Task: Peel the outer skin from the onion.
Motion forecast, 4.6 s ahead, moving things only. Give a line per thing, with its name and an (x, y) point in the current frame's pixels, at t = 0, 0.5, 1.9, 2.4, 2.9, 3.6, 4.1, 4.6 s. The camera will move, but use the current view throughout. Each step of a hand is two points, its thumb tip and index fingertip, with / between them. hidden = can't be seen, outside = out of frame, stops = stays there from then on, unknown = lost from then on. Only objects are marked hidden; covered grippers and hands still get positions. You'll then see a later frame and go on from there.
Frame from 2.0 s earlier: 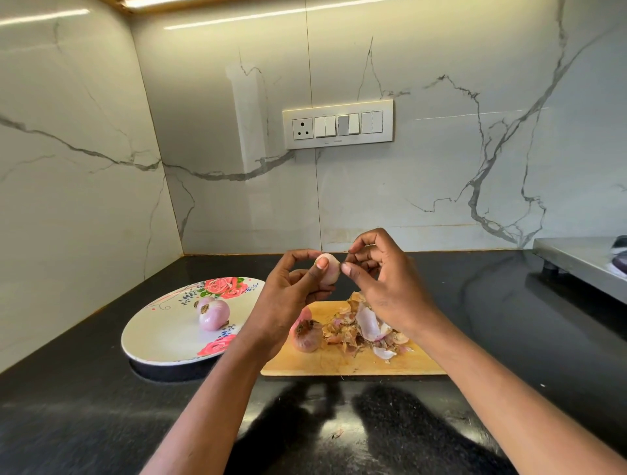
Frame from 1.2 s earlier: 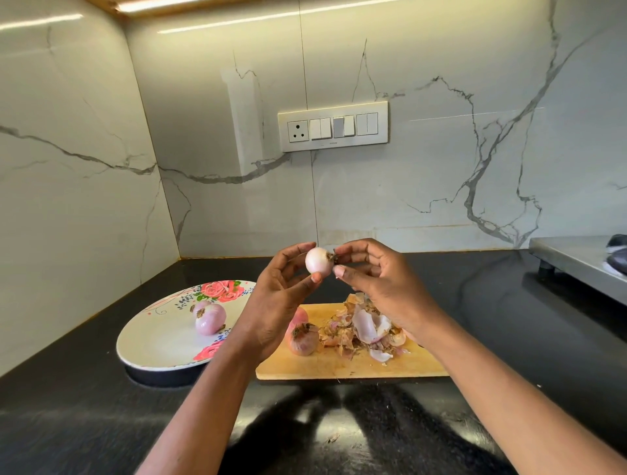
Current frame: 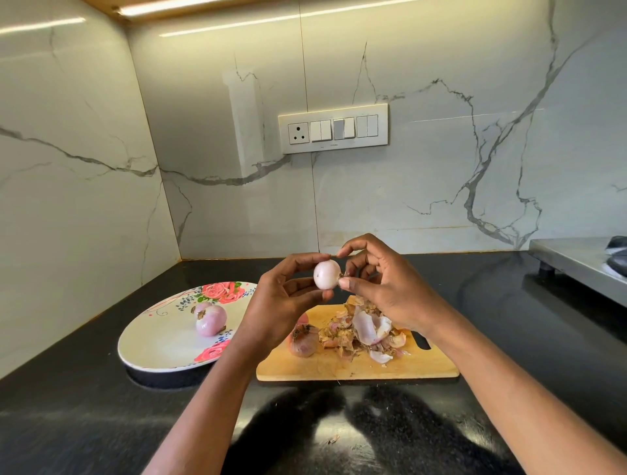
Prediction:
small pale onion: (327, 274) (327, 271) (319, 267) (318, 267) (320, 270) (323, 271) (306, 259) (314, 266)
left hand: (329, 296)/(326, 259) (330, 285)/(326, 257) (315, 275)/(314, 255) (315, 271)/(313, 255) (309, 274)/(316, 258) (322, 276)/(324, 258) (298, 264)/(306, 247) (306, 268)/(315, 254)
right hand: (338, 283)/(338, 256) (335, 282)/(342, 262) (363, 287)/(342, 284) (331, 279)/(339, 258) (348, 271)/(345, 267) (338, 273)/(347, 255) (354, 261)/(356, 255) (345, 285)/(336, 279)

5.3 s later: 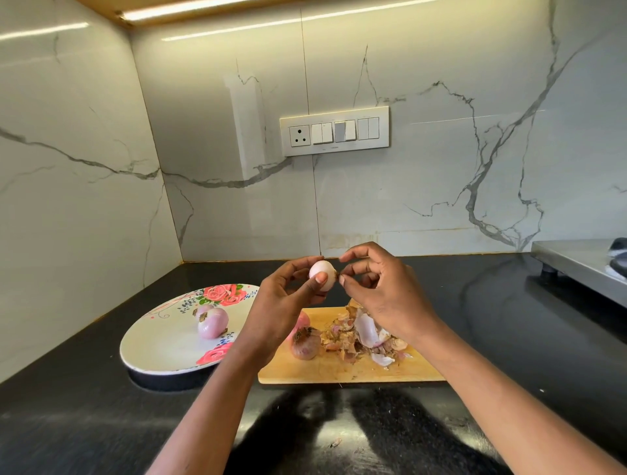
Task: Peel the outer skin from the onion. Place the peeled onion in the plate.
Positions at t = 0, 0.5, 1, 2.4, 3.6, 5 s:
small pale onion: (323, 274) (318, 269) (317, 271) (196, 325) (196, 342) (196, 342)
small brown-skinned onion: (306, 343) (306, 343) (306, 343) hidden (296, 346) (332, 291)
left hand: (322, 276)/(322, 261) (315, 272)/(318, 255) (321, 278)/(307, 254) (153, 298)/(158, 295) (286, 286)/(291, 282) (326, 285)/(331, 283)
right hand: (341, 277)/(342, 260) (347, 273)/(336, 268) (339, 294)/(337, 262) (190, 341)/(191, 308) (290, 366)/(290, 330) (345, 288)/(342, 279)

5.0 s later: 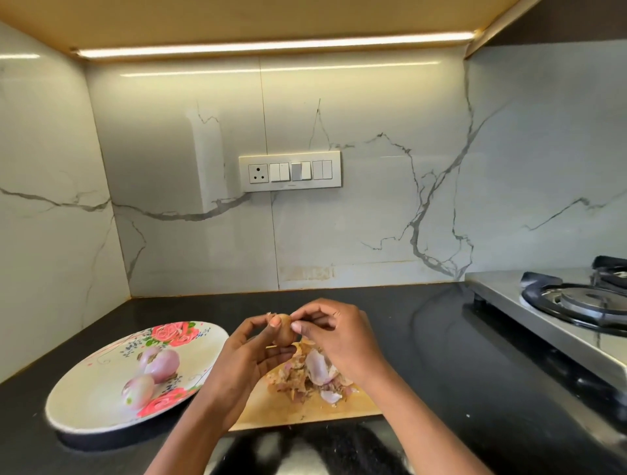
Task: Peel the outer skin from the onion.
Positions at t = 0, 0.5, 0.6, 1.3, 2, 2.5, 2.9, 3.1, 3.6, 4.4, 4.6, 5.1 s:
small brown-skinned onion: (283, 330) (284, 331) (285, 331) (281, 321) (285, 316) (283, 320) (286, 331) (293, 331) (277, 318) (280, 321) (280, 320) (274, 315)
left hand: (277, 325)/(283, 321) (276, 324)/(290, 325) (279, 325)/(291, 322) (271, 317)/(283, 312) (278, 315)/(289, 308) (288, 325)/(277, 307) (296, 351)/(275, 314) (299, 357)/(282, 317) (282, 323)/(269, 312) (273, 321)/(276, 319) (269, 317)/(277, 318) (270, 320)/(272, 299)
right hand: (295, 326)/(293, 317) (295, 325)/(297, 314) (296, 324)/(298, 314) (291, 325)/(291, 311) (294, 316)/(297, 314) (298, 306)/(292, 300) (289, 320)/(287, 315) (304, 311)/(301, 315) (296, 337)/(298, 318) (294, 321)/(290, 310) (296, 317)/(292, 310) (309, 323)/(304, 323)

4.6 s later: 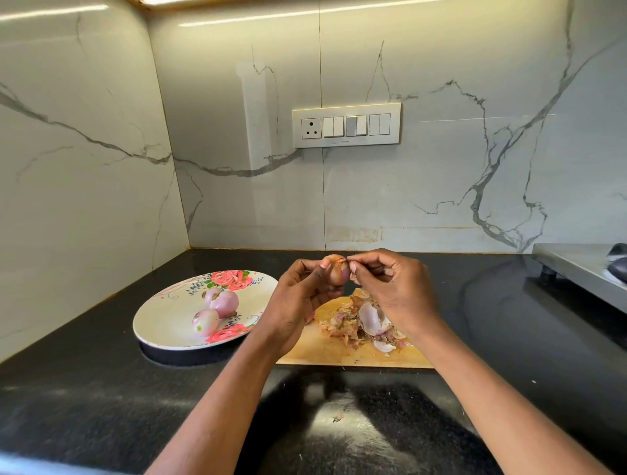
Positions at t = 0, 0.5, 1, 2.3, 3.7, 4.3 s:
left hand: (327, 265)/(333, 268) (329, 267)/(328, 250) (340, 274)/(339, 252) (335, 272)/(339, 265) (318, 261)/(342, 263) (337, 274)/(342, 264)
right hand: (353, 268)/(349, 261) (363, 276)/(359, 276) (353, 270)/(350, 257) (355, 268)/(356, 262) (352, 265)/(346, 258) (354, 261)/(352, 262)

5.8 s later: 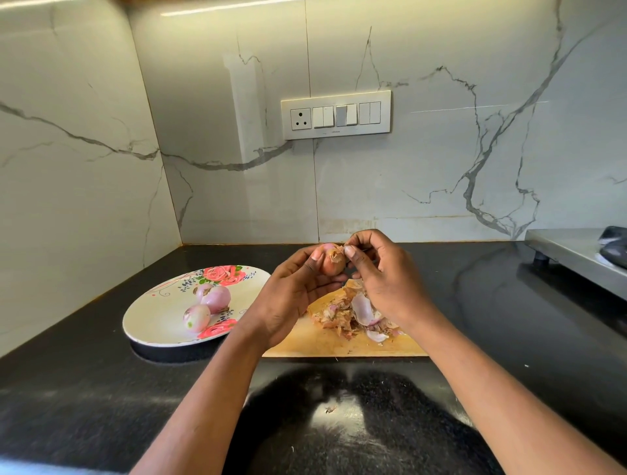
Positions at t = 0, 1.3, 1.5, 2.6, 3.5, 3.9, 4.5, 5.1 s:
left hand: (318, 254)/(337, 249) (320, 258)/(328, 244) (319, 257)/(327, 242) (330, 268)/(324, 240) (332, 273)/(335, 246) (330, 270)/(320, 254) (322, 261)/(320, 244) (326, 266)/(322, 243)
right hand: (347, 246)/(346, 248) (338, 253)/(336, 247) (343, 253)/(341, 251) (340, 252)/(334, 233) (344, 249)/(343, 249) (348, 251)/(340, 238) (338, 261)/(334, 240) (340, 257)/(339, 249)

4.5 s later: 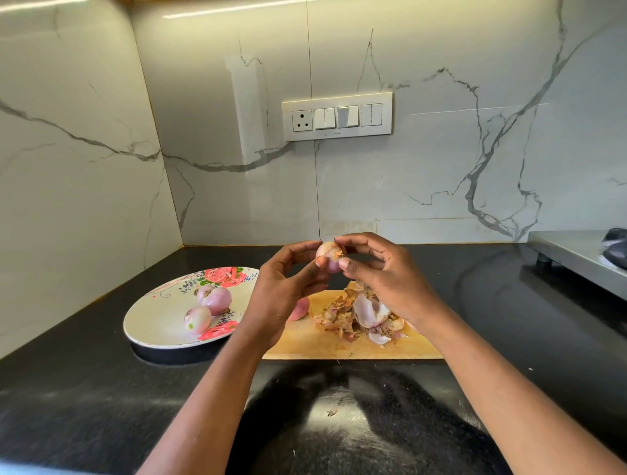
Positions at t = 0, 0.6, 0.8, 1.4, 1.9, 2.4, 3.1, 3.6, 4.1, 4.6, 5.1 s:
left hand: (324, 263)/(321, 246) (328, 268)/(324, 245) (324, 265)/(323, 246) (332, 275)/(334, 249) (322, 265)/(326, 247) (313, 259)/(321, 241) (329, 268)/(327, 243) (333, 270)/(330, 246) (319, 262)/(326, 240) (311, 260)/(322, 244) (313, 257)/(318, 240)
right hand: (340, 263)/(336, 241) (342, 259)/(341, 250) (337, 271)/(341, 253) (341, 280)/(344, 272) (337, 269)/(343, 265) (351, 249)/(358, 244) (344, 259)/(342, 250) (345, 266)/(345, 258) (357, 250)/(360, 247) (369, 261)/(352, 268) (347, 256)/(354, 246)

